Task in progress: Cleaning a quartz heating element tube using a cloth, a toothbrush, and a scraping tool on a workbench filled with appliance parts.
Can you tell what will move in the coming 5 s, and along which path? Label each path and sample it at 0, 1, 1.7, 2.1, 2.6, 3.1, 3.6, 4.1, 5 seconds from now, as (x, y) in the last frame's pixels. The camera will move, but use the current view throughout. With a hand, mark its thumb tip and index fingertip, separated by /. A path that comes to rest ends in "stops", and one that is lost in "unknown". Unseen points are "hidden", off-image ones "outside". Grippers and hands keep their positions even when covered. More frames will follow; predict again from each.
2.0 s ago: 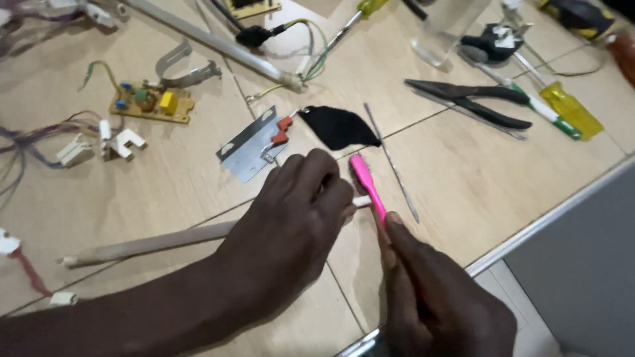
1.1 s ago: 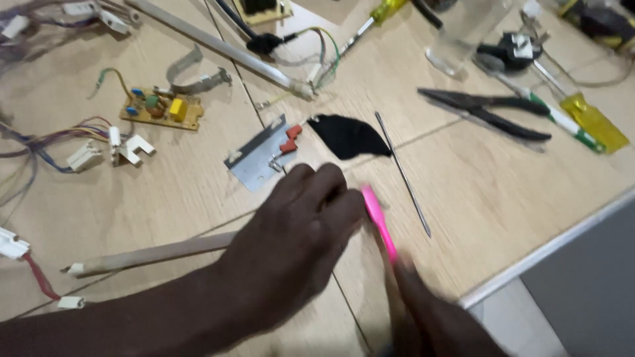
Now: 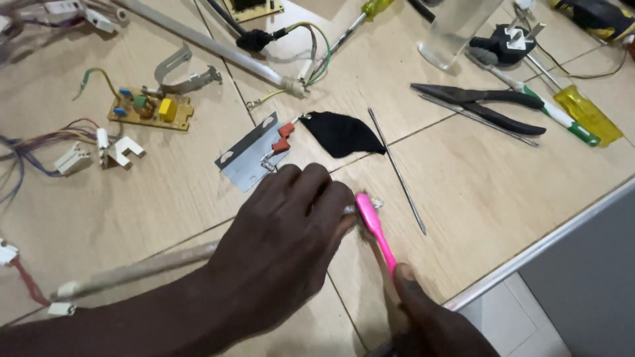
quartz heating element tube: (214, 250) (211, 253) (216, 243) (211, 250) (213, 242) (215, 238) (209, 248) (199, 245) (197, 256)
pink toothbrush: (388, 256) (379, 231) (408, 222) (399, 254) (382, 230) (422, 234) (392, 236) (397, 234) (404, 232)
left hand: (356, 216)/(341, 212) (350, 212)/(340, 208) (336, 223)/(332, 234) (331, 240)/(324, 256) (348, 221)/(339, 227) (352, 224)/(346, 222) (348, 229)/(334, 226) (328, 209)/(324, 208) (340, 223)/(328, 218)
right hand: (366, 268)/(367, 238) (401, 281)/(385, 241) (430, 260)/(420, 230) (407, 263)/(408, 226) (399, 284)/(392, 240) (424, 318)/(425, 253) (397, 262)/(388, 236) unknown

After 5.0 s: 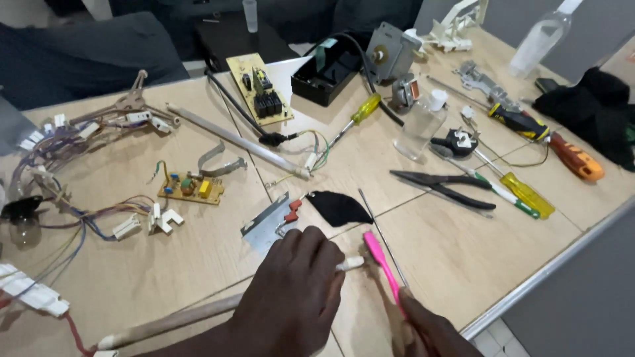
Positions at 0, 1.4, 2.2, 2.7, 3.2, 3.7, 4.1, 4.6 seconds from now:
quartz heating element tube: (232, 302) (236, 300) (236, 302) (234, 301) (230, 299) (232, 300) (226, 306) (234, 287)
pink toothbrush: (394, 288) (391, 299) (365, 302) (424, 257) (398, 238) stops
small black cloth: (339, 207) (339, 207) (339, 207) (339, 207) (356, 225) (346, 251) (349, 263) (363, 289)
left hand: (343, 276)/(333, 272) (320, 275)/(327, 276) (316, 277)/(327, 276) (325, 273)/(324, 279) (317, 276)/(326, 274) (302, 291)/(328, 272) (323, 272)/(324, 269) (319, 270)/(322, 275)
right hand: (400, 346)/(401, 291) outside/(405, 314) (388, 315)/(384, 289) (435, 276)/(434, 244) (361, 239)/(358, 238) (357, 275)/(353, 270) (352, 313)/(343, 272) (373, 313)/(368, 291)

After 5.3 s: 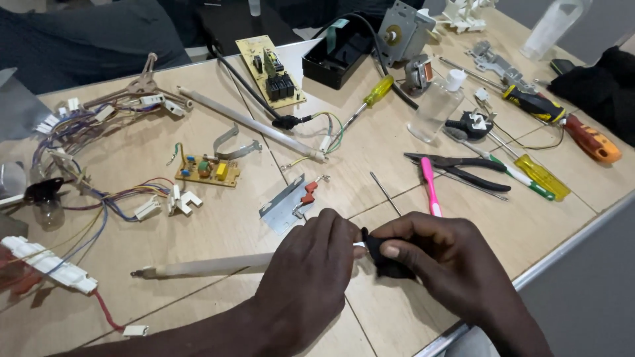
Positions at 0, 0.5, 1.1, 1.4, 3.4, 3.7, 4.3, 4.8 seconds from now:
quartz heating element tube: (262, 260) (264, 262) (269, 257) (271, 260) (341, 206) (294, 254) (276, 282) (273, 296)
small black cloth: (388, 258) (406, 227) (393, 255) (405, 246) hidden (495, 193) (473, 192) (468, 190)
left hand: (355, 245)/(356, 243) (355, 241)/(354, 243) (368, 244)/(360, 243) (371, 246)/(359, 241) (371, 200)/(371, 196) (326, 271)/(334, 245) (319, 266)/(320, 257) (317, 274)/(347, 261)
right hand: (383, 247)/(371, 245) (416, 215)/(416, 219) (395, 236)/(394, 242) (409, 233)/(406, 232) unknown

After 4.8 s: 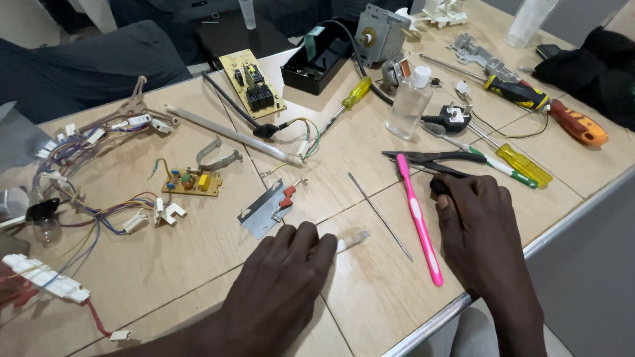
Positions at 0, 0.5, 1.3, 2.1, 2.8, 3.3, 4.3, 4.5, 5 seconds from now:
quartz heating element tube: (248, 297) (232, 301) (224, 279) (224, 281) (221, 280) (221, 279) (226, 276) (223, 276) (216, 262)
small black cloth: (440, 185) (441, 202) (441, 202) (441, 202) (441, 202) (441, 202) (441, 202) (441, 201) (346, 261)
small clear bottle with white cap: (409, 104) (409, 104) (409, 104) (409, 104) (407, 242) (410, 216) (359, 129) stops
left hand: (292, 275)/(319, 262) (334, 259)/(324, 258) (305, 261)/(318, 258) (326, 261)/(322, 252) (317, 254)/(316, 254) (311, 257)/(314, 255) (318, 270)/(322, 244) (310, 278)/(322, 243) (301, 247)/(309, 200)
right hand: (444, 200)/(434, 179) (449, 202)/(456, 175) (431, 240)/(436, 227) (406, 116)/(422, 122) (413, 270)/(390, 224) (413, 238)/(404, 201) (430, 188)/(428, 175) (444, 191)/(439, 188) (354, 229)/(360, 222)

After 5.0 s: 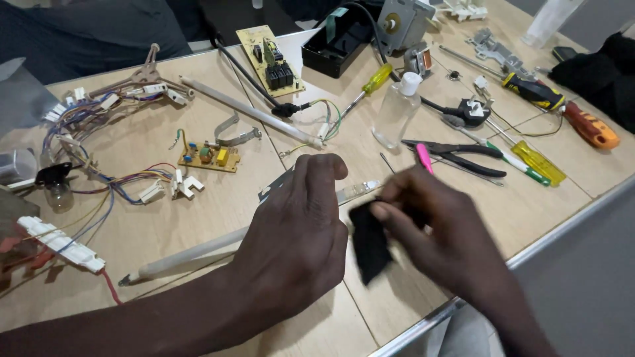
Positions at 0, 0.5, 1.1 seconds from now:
quartz heating element tube: (248, 233) (261, 237) (259, 250)
pink toothbrush: (426, 162) (426, 162) (441, 204)
left hand: (332, 224)/(345, 176) (320, 259)/(353, 217) (343, 242)/(354, 229)
right hand: (383, 209)/(389, 203) (382, 288)/(372, 267) (442, 234)/(452, 212)

